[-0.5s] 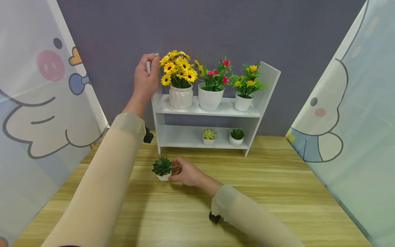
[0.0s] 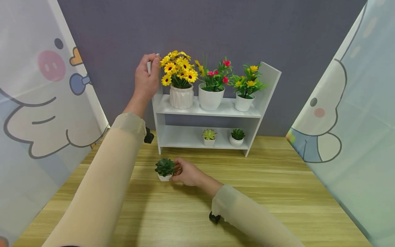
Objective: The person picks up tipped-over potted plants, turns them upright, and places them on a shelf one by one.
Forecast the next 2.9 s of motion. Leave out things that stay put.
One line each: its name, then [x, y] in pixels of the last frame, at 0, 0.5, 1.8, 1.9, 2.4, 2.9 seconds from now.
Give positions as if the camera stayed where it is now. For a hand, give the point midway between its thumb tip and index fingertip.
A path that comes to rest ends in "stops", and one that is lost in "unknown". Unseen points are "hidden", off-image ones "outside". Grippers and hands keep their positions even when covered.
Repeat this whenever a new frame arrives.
dark green succulent in white pot: [165, 169] [165, 169] [172, 146] [173, 144] [175, 139] [176, 137]
right hand: [168, 174] [167, 175] [174, 147] [175, 145] [177, 140] [177, 140]

